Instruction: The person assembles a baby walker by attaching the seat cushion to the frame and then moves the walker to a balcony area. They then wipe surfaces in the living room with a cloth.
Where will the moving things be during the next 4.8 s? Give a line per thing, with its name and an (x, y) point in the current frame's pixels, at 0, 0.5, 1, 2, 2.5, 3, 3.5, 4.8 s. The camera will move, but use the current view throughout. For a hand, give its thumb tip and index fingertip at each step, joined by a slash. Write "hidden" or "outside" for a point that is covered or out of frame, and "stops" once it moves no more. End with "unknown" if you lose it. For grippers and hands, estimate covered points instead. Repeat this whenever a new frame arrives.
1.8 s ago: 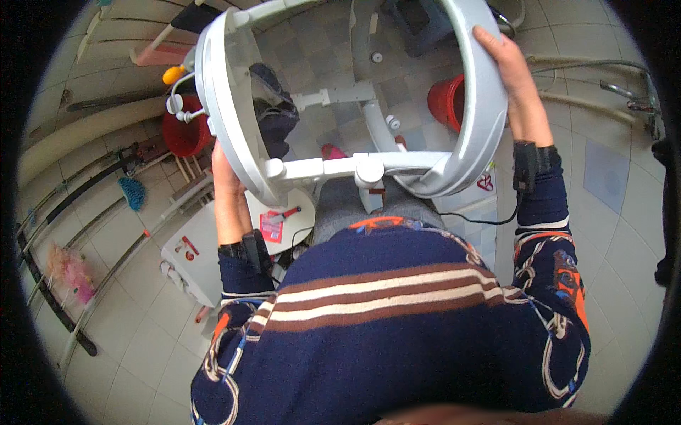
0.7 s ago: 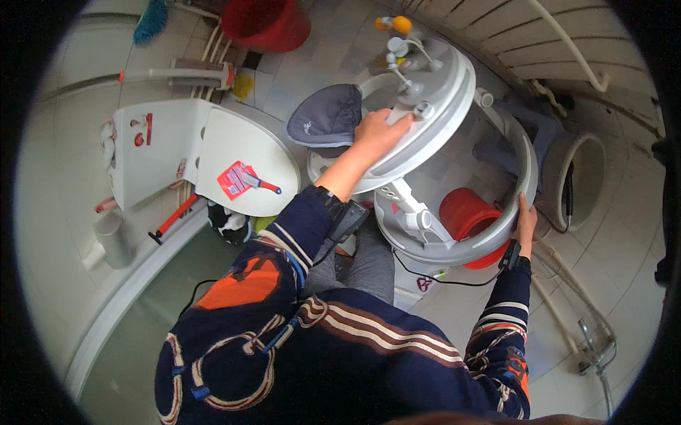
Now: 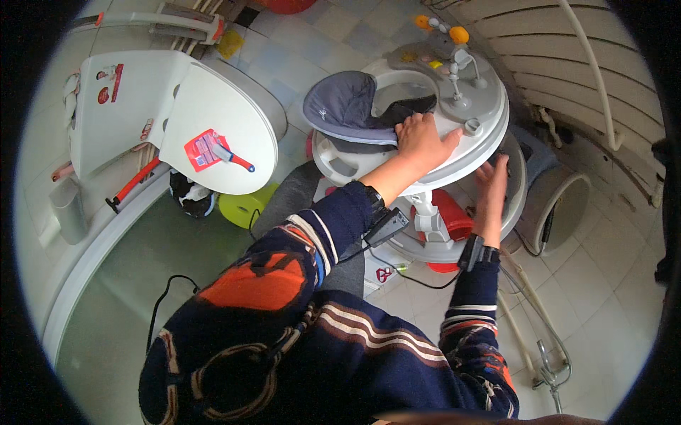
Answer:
white and gray baby walker: (417, 138) (419, 137) (412, 142) (423, 155) (418, 155) (417, 152) (415, 156) (416, 162)
left hand: (458, 134)/(430, 123) (376, 110)/(366, 94) (323, 130)/(315, 127) (412, 162)/(397, 143) (412, 135)/(418, 146) (398, 126)/(403, 128) (414, 131)/(415, 135) (380, 185)/(366, 165)
right hand: (501, 158)/(497, 156) (489, 135)/(485, 129) (490, 148)/(485, 142) (471, 181)/(473, 174) (465, 183)/(469, 178) stops

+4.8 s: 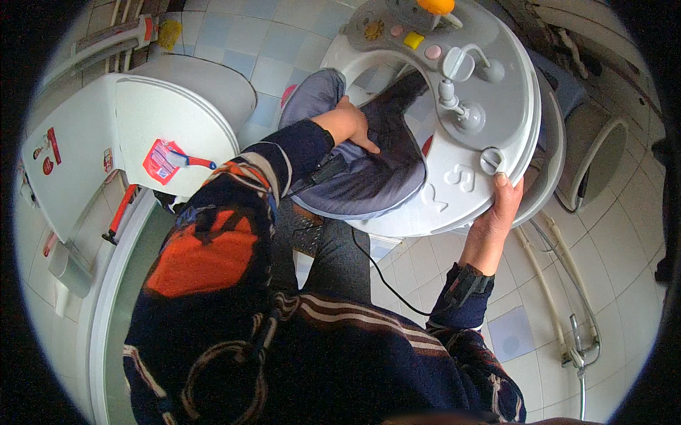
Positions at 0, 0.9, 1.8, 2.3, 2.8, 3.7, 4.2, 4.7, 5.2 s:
white and gray baby walker: (420, 122) (424, 124) (424, 118) (423, 115) stops
left hand: (376, 154)/(355, 126) (354, 163)/(358, 153) (402, 132)/(401, 121) (357, 143)/(358, 128) (369, 143)/(374, 132) (383, 160)/(383, 141) (394, 153)/(393, 145) (398, 148)/(396, 143) (401, 145)/(395, 145)
right hand: (498, 172)/(503, 148) (500, 170)/(503, 146) (506, 167)/(508, 145) (507, 166)/(538, 154) (373, 150)/(383, 111) (387, 118)/(400, 116) (382, 140)/(380, 118) (384, 135)/(401, 132) (388, 124)/(406, 129)

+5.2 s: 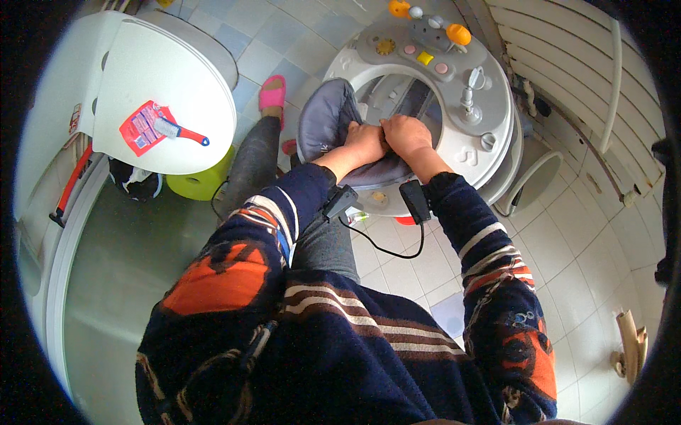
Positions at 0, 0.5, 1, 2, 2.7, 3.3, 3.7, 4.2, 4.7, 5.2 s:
white and gray baby walker: (413, 119) (414, 117) (413, 121) (414, 122) (413, 126) (416, 135) (416, 135) (418, 139) (416, 144) (423, 144)
left hand: (389, 142)/(380, 142) (386, 141)/(380, 141) (386, 139)/(376, 138) (392, 155)/(387, 146) (391, 156)/(391, 147) (371, 147)/(369, 128) (359, 160)/(355, 158) (348, 143)/(343, 119) (333, 129)/(322, 129) (337, 124)/(323, 120)
right hand: (383, 123)/(392, 130) (383, 121)/(393, 125) (383, 121)/(390, 129) (404, 90)/(407, 94) (407, 94)/(415, 100) (386, 166)/(389, 143) (375, 164)/(386, 154) (388, 157)/(399, 149) (346, 169)/(357, 154) (467, 171)/(491, 168)

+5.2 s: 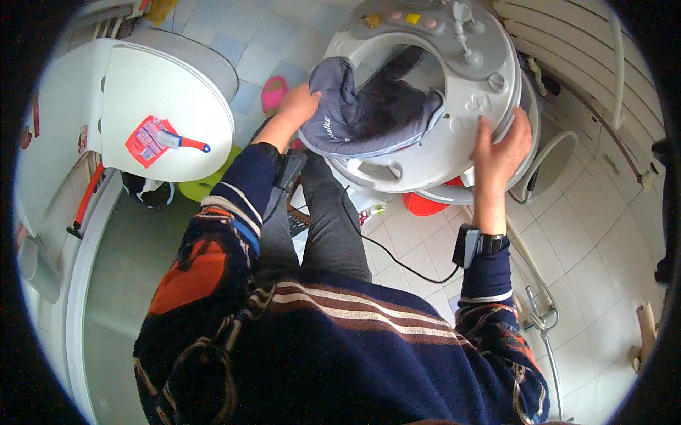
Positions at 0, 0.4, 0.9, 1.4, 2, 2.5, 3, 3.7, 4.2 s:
white and gray baby walker: (417, 96) (433, 96) (444, 131) (509, 159) (486, 181) (519, 228) (503, 258) (504, 262) (495, 255)
left hand: (320, 94)/(307, 94) (311, 98)/(305, 95) (261, 119)/(263, 118) (237, 117)/(238, 89) (175, 141)/(189, 69) (509, 82)/(536, 85) (568, 128)/(548, 116) (586, 113)/(572, 100) (566, 174)/(559, 160)
right hand: (476, 116)/(506, 107) (465, 92)/(458, 90) (478, 194)/(479, 165) (543, 347)/(558, 302) (547, 362)/(549, 311) (585, 279)/(583, 255) (547, 291)/(546, 280) (515, 287)/(509, 278) (503, 271)/(497, 265)

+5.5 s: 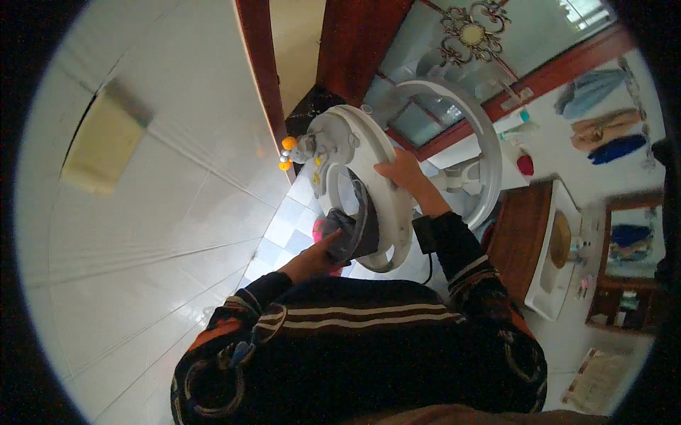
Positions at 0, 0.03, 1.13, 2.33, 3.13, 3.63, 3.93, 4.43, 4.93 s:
white and gray baby walker: (388, 181) (391, 186) (374, 201) (373, 165) (352, 93) (379, 89) (409, 103) (487, 178) (486, 266)
left hand: (344, 263)/(347, 232) (344, 267)/(347, 235) (338, 269)/(347, 273) (325, 230)/(337, 229) (275, 222)/(279, 216) (325, 219)/(335, 200) (356, 252)/(365, 233) (400, 345)/(408, 335) outside/(339, 424)
right hand: (381, 168)/(386, 158) (381, 171)/(386, 160) (328, 239)/(333, 216) (315, 192)/(327, 171) (284, 106)/(295, 99) (337, 63)/(348, 58) (365, 44)/(376, 46) (509, 107)/(486, 98) (525, 192)/(506, 187)

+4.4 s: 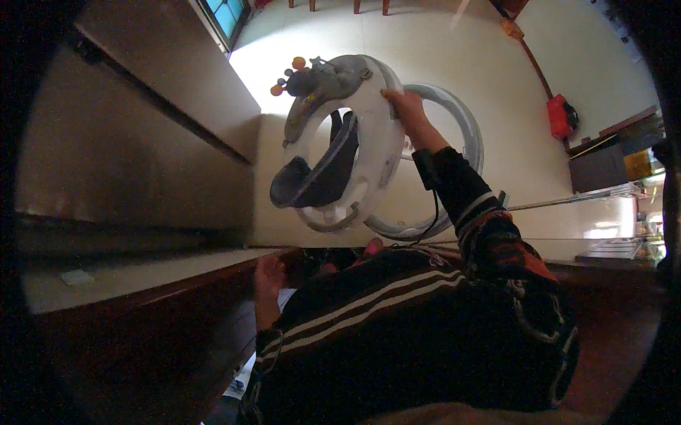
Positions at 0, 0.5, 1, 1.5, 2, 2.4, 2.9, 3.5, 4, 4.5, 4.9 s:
white and gray baby walker: (367, 149) (336, 209) (237, 360) (231, 372) (275, 397) (320, 404) (351, 389) (353, 394) (372, 386) (357, 382) (341, 376)
left hand: (259, 256)/(270, 257) (172, 294)/(179, 297) (118, 256)/(125, 252) (123, 250)/(129, 251) (159, 159)/(164, 162) (218, 164)/(215, 170) (305, 138)/(313, 129) (371, 189)/(366, 187) (357, 265)/(349, 263) (342, 318)/(332, 324) (310, 332)/(308, 333)
right hand: (381, 95)/(384, 99) (360, 136)/(363, 144) (268, 360)/(276, 343) (257, 383)/(273, 381) outside outside outside outside outside outside (355, 424)/(365, 417)

